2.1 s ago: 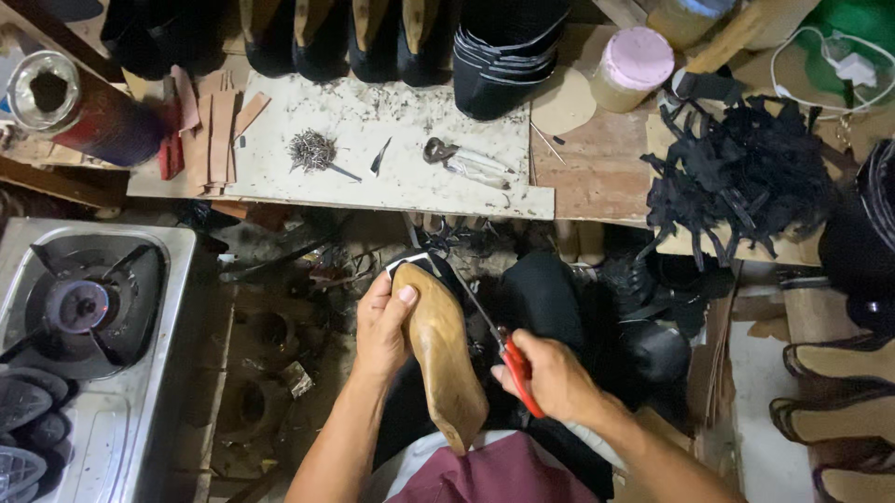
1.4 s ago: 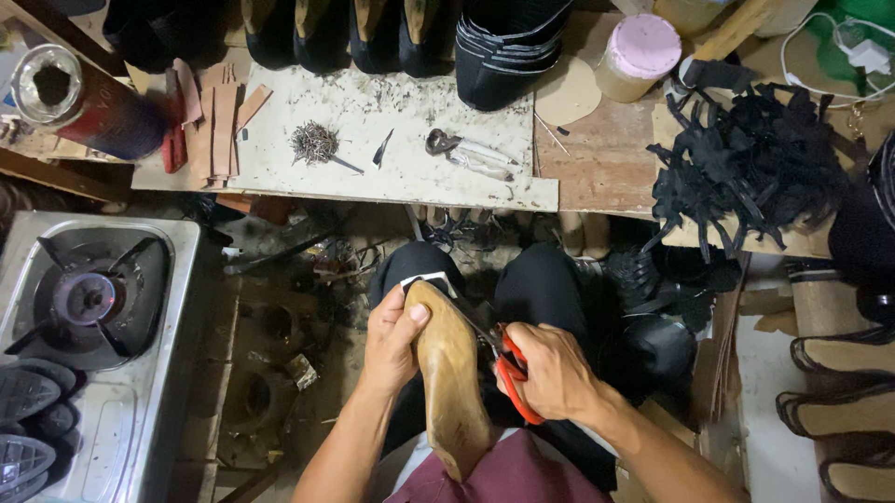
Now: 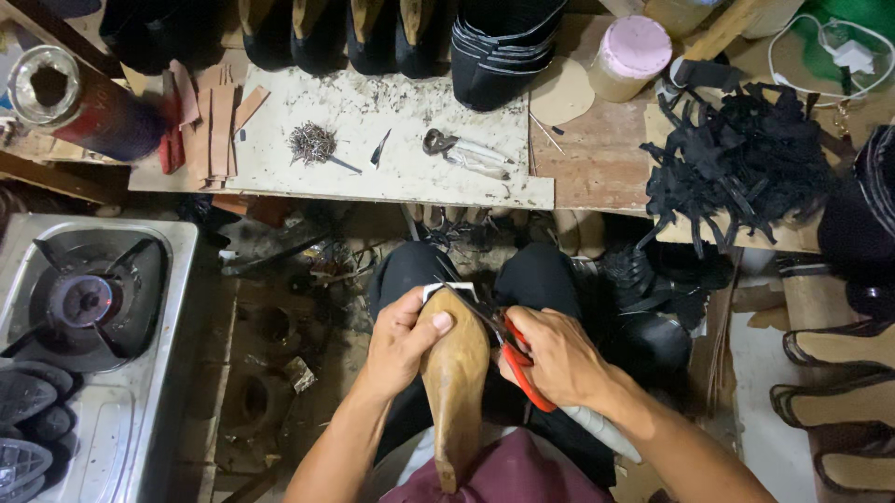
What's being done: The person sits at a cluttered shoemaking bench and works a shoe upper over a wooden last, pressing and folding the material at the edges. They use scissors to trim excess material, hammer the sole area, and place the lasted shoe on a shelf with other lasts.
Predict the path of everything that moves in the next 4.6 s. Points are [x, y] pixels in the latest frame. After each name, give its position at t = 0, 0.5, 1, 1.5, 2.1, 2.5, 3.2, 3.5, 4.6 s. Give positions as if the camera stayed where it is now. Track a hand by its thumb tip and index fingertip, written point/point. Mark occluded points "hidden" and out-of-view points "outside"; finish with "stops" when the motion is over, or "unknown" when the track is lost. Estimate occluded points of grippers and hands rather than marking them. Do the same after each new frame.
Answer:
wooden shoe last with black-edged insole: [453, 380] [449, 378] [456, 375] [373, 279] [336, 299] [323, 315] [336, 285] [375, 277] [504, 241]
red-handled scissors: [505, 341] [523, 311] [519, 282] [506, 288] [495, 332] [506, 345] [565, 215] [587, 164] [594, 162]
left hand: [445, 320]/[454, 301] [451, 311]/[464, 297] [460, 275]/[498, 278] [447, 290]/[446, 269] [429, 316]/[418, 285] [428, 335]/[422, 307] [429, 319]/[421, 293] [448, 317]/[443, 300] [419, 247]/[392, 189]
right hand: [503, 355]/[522, 342] [503, 344]/[517, 323] [497, 311]/[496, 296] [477, 317]/[483, 310] [490, 353]/[505, 320] [504, 355]/[521, 346] [555, 235]/[582, 236] [583, 181]/[606, 166] [551, 283]/[573, 207]

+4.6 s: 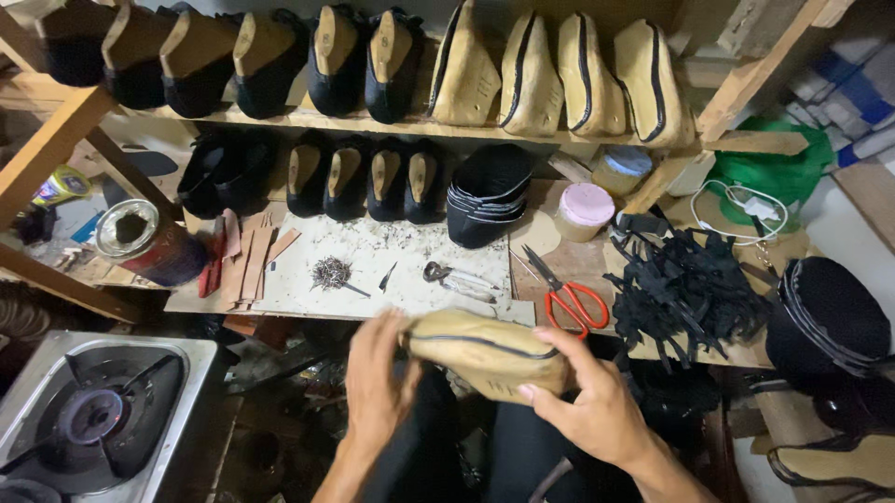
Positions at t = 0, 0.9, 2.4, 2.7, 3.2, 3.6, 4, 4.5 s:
wooden shoe last with black-edged insole: [487, 355] outside outside outside hidden hidden hidden hidden
bare wooden shoe last: hidden hidden hidden outside [408, 83] [475, 393] [448, 428] [423, 428]
left hand: [416, 361]/[397, 313] [329, 20]/outside unknown
right hand: [527, 391]/[539, 327] [475, 431]/[467, 381] unknown

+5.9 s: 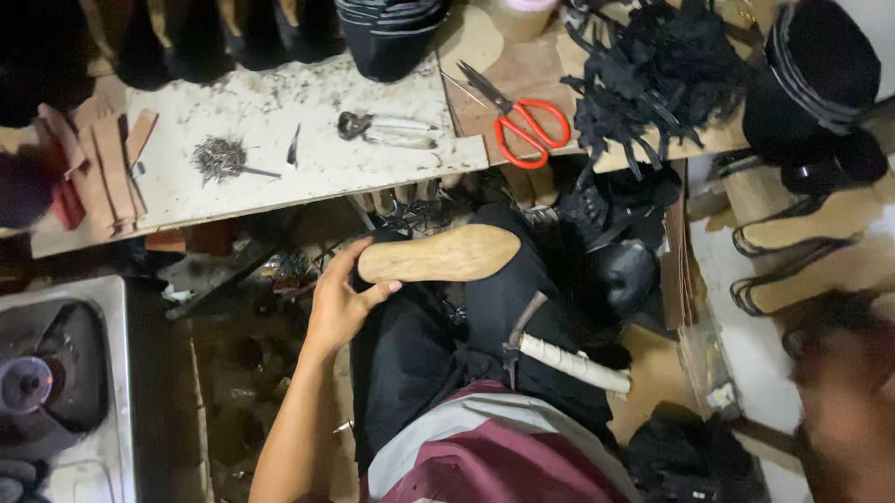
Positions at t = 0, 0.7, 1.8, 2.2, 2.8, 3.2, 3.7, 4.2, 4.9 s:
bare wooden shoe last: [439, 256] [426, 243] [440, 247] [429, 268] [432, 272] [437, 247] [421, 246] [408, 241] [411, 221]
tan insole with black edging: hidden [472, 234] [451, 233] [424, 241] [427, 245] [439, 241] [419, 241] [405, 236] [410, 217]
left hand: [397, 288]/[368, 240] [394, 268]/[367, 222] [391, 242]/[381, 228] [360, 283]/[344, 260] [363, 282]/[350, 259] [383, 246]/[375, 235] [380, 235]/[372, 225] [372, 230]/[363, 219] [361, 212]/[349, 203]
right hand: [744, 315]/[752, 290] [435, 256]/[423, 239] [426, 258]/[410, 235] [506, 246]/[505, 212] [511, 237]/[513, 214] [465, 193]/[468, 169] [256, 143]/[254, 135] [201, 119]/[204, 123] [227, 106]/[232, 103]

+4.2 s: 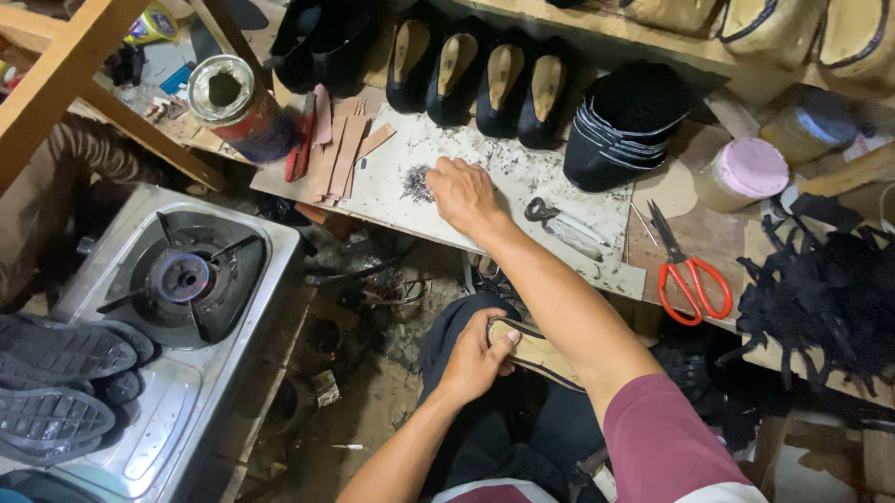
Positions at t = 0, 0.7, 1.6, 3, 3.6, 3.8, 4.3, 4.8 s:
bare wooden shoe last: [538, 359] [550, 344] [552, 348] [587, 369] [597, 375] [564, 369] [566, 369] [575, 374]
tan insole with black edging: [538, 354] [552, 339] [553, 343] [598, 366] [606, 372] [567, 363] [573, 366] [579, 370]
hammer with white-wrapped handle: [604, 479] [604, 479] [604, 479] [604, 479] [604, 479] [608, 476] [618, 468] [545, 374]
left hand: [514, 334]/[505, 316] [511, 313]/[500, 296] [516, 320]/[506, 304] [509, 332]/[506, 316] [509, 339]/[506, 316] [514, 333]/[503, 315] [516, 339]/[506, 320] [515, 335]/[510, 322]
right hand: [433, 183]/[432, 186] [447, 175]/[450, 173] [474, 178]/[476, 167] [504, 325]/[512, 326] [520, 352]/[525, 333] [582, 459]/[592, 427] [596, 477]/[596, 448] [547, 397]/[553, 354]

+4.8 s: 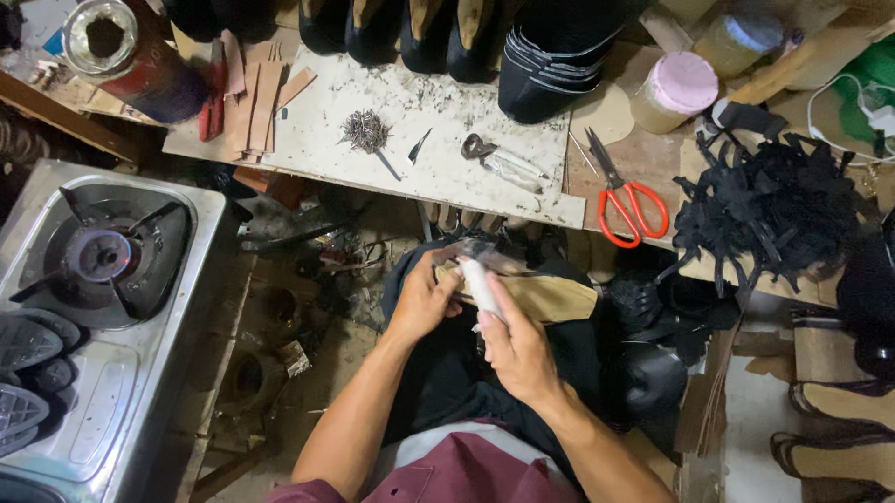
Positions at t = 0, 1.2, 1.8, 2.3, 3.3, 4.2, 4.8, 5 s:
bare wooden shoe last: [520, 299] [521, 296] [521, 299] [517, 297] [541, 332] [505, 359] [471, 348] [470, 342]
tan insole with black edging: [524, 295] [529, 291] [530, 294] [530, 292] [547, 347] [511, 325] [471, 344] [470, 338]
hammer with white-wrapped handle: [485, 298] [481, 276] [487, 298] [509, 330] hidden hidden [583, 441] [583, 441]
left hand: [459, 267]/[455, 257] [456, 268]/[451, 256] [457, 270]/[454, 257] [455, 273]/[452, 257] [476, 359]/[466, 332] [500, 350]/[499, 325] [463, 296]/[467, 288] [461, 293]/[467, 286]
right hand: [488, 320]/[493, 279] [468, 290]/[484, 250] [488, 326]/[497, 283] [483, 334]/[495, 294] [577, 349]/[597, 314] [503, 379]/[516, 330] [410, 167]/[410, 157] [385, 138]/[383, 130]

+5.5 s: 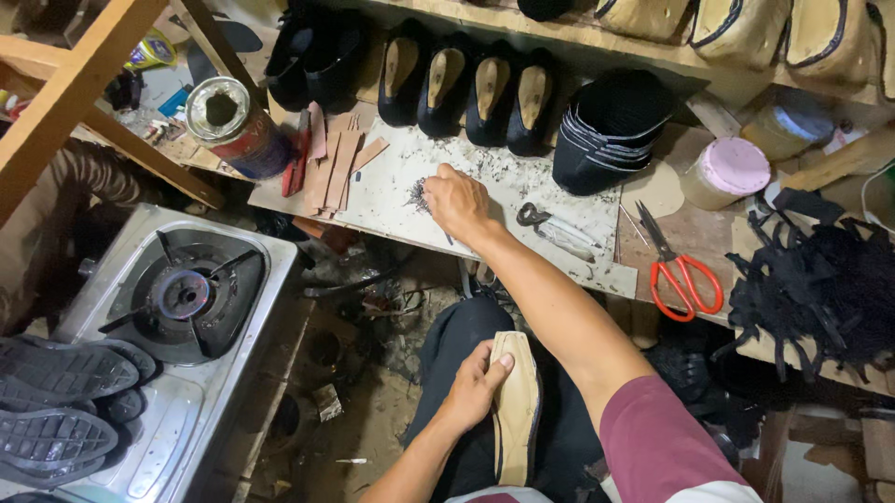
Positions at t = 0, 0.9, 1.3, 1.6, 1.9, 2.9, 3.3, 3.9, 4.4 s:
bare wooden shoe last: [516, 409] [556, 441] [560, 448] [559, 446] [559, 445] [555, 446] [558, 446] [564, 432] [530, 448]
tan insole with black edging: [516, 405] [555, 438] [558, 444] [556, 442] [556, 441] [553, 442] [556, 442] [577, 414] [557, 373]
hammer with white-wrapped handle: outside outside outside outside outside [636, 465] [628, 459] outside outside
left hand: [509, 357]/[514, 350] [586, 391]/[581, 362] [585, 410]/[583, 388] [584, 411]/[585, 385] [576, 409]/[582, 397] [573, 413]/[574, 400] [582, 424]/[574, 393] [597, 450]/[580, 385] [546, 416]/[556, 382]
right hand: [421, 191]/[424, 190] [601, 377]/[596, 380] [605, 406]/[599, 408] [590, 402]/[587, 403] [581, 403]/[585, 402] [628, 483]/[631, 452] [621, 476]/[622, 456] outside [684, 338]/[697, 318]

